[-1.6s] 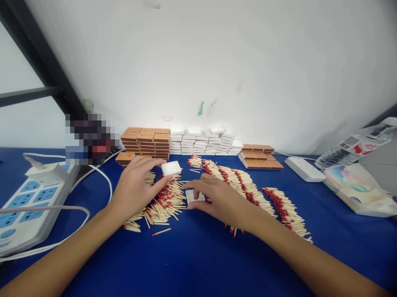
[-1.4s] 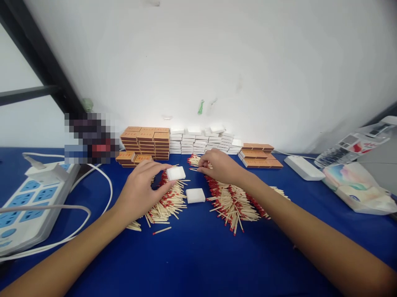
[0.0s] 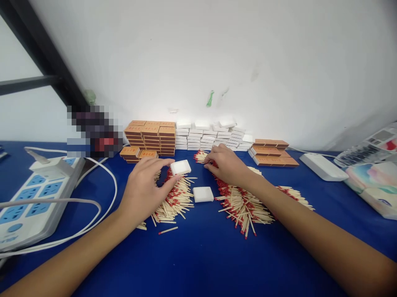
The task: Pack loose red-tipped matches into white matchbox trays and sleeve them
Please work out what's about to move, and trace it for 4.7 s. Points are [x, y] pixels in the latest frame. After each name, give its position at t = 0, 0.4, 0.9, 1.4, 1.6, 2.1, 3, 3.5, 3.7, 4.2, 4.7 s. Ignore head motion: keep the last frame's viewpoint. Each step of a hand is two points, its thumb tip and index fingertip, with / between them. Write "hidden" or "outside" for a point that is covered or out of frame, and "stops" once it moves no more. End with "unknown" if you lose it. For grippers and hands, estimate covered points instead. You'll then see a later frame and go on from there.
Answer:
red-tipped match: hidden hidden hidden hidden hidden hidden [200, 166] [201, 167] [200, 167] [186, 173] hidden
left hand: [180, 175]/[175, 162] [181, 176]/[177, 164] [181, 177]/[177, 166] [185, 180]/[183, 167] [182, 178]/[179, 165] [182, 177]/[178, 165] [181, 179]/[178, 166] [182, 179]/[178, 166] [181, 179]/[178, 166] [183, 180]/[181, 167] [180, 177]/[177, 166]
right hand: [207, 164]/[208, 167] [203, 164]/[204, 167] [199, 162]/[202, 165] [187, 169]/[189, 172] [202, 156]/[202, 161] [204, 163]/[203, 161] [201, 163]/[204, 167] [201, 166]/[204, 168] [200, 163]/[203, 167] [188, 168]/[190, 172] [203, 164]/[204, 167]

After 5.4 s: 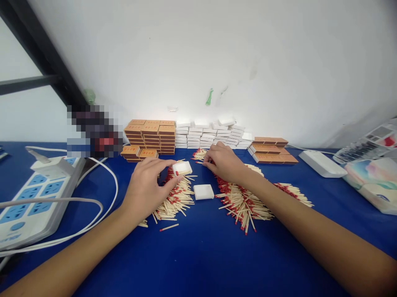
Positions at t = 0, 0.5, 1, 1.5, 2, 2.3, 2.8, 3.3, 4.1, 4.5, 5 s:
red-tipped match: [200, 163] [188, 166] [186, 172] hidden hidden hidden hidden hidden hidden hidden hidden
right hand: [204, 162]/[207, 165] [192, 163]/[196, 165] [191, 164]/[192, 168] [203, 160]/[205, 161] [203, 159]/[201, 158] [202, 160]/[201, 160] [201, 162]/[204, 162] [203, 160]/[204, 162] [201, 153]/[200, 156] [204, 159]/[203, 162] [203, 161]/[205, 165]

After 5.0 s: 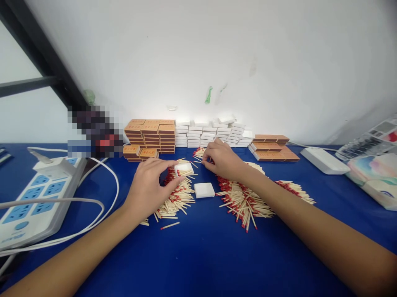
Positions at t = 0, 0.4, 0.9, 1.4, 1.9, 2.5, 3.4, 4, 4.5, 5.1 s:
red-tipped match: hidden hidden [196, 164] [188, 163] hidden hidden hidden hidden hidden hidden
right hand: [204, 160]/[206, 164] [202, 161]/[204, 166] [198, 164]/[201, 167] [194, 160]/[194, 165] [197, 155]/[196, 159] [201, 160]/[201, 158] [190, 161]/[190, 165] [203, 159]/[203, 160] [203, 158]/[200, 156] [202, 160]/[203, 161]

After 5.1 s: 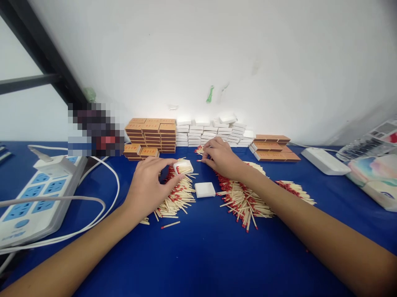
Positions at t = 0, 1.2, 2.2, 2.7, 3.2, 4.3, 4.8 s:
right hand: [203, 159]/[204, 161] [203, 157]/[204, 158] [200, 156]/[201, 159] [191, 165]/[190, 169] [205, 156]/[202, 155] [193, 161]/[194, 163] [199, 155]/[198, 157]

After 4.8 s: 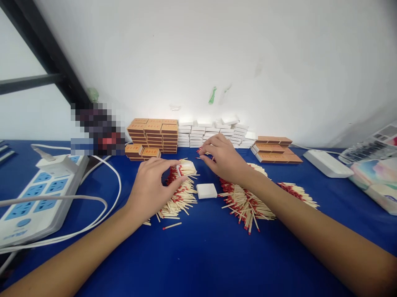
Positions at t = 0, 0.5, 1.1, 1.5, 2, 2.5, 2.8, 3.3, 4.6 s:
red-tipped match: hidden hidden hidden hidden hidden hidden [198, 159] [190, 162] hidden

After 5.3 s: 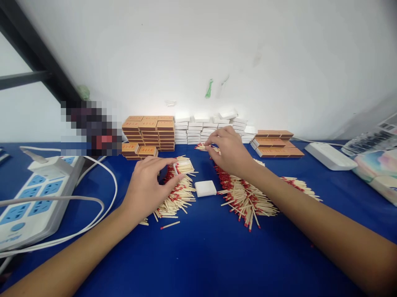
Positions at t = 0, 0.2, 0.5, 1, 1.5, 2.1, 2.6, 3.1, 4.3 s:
red-tipped match: hidden hidden hidden [199, 158] [200, 161] [197, 160] [186, 166] hidden hidden
red-tipped match: hidden hidden hidden hidden hidden hidden hidden [201, 158] [190, 159]
right hand: [207, 147]/[203, 149] [209, 152]/[206, 152] [206, 154]/[204, 154] [204, 156]/[207, 159] [205, 160]/[209, 163] [202, 159]/[204, 161] [192, 163]/[192, 167] [204, 157]/[205, 158] [197, 157]/[197, 161]

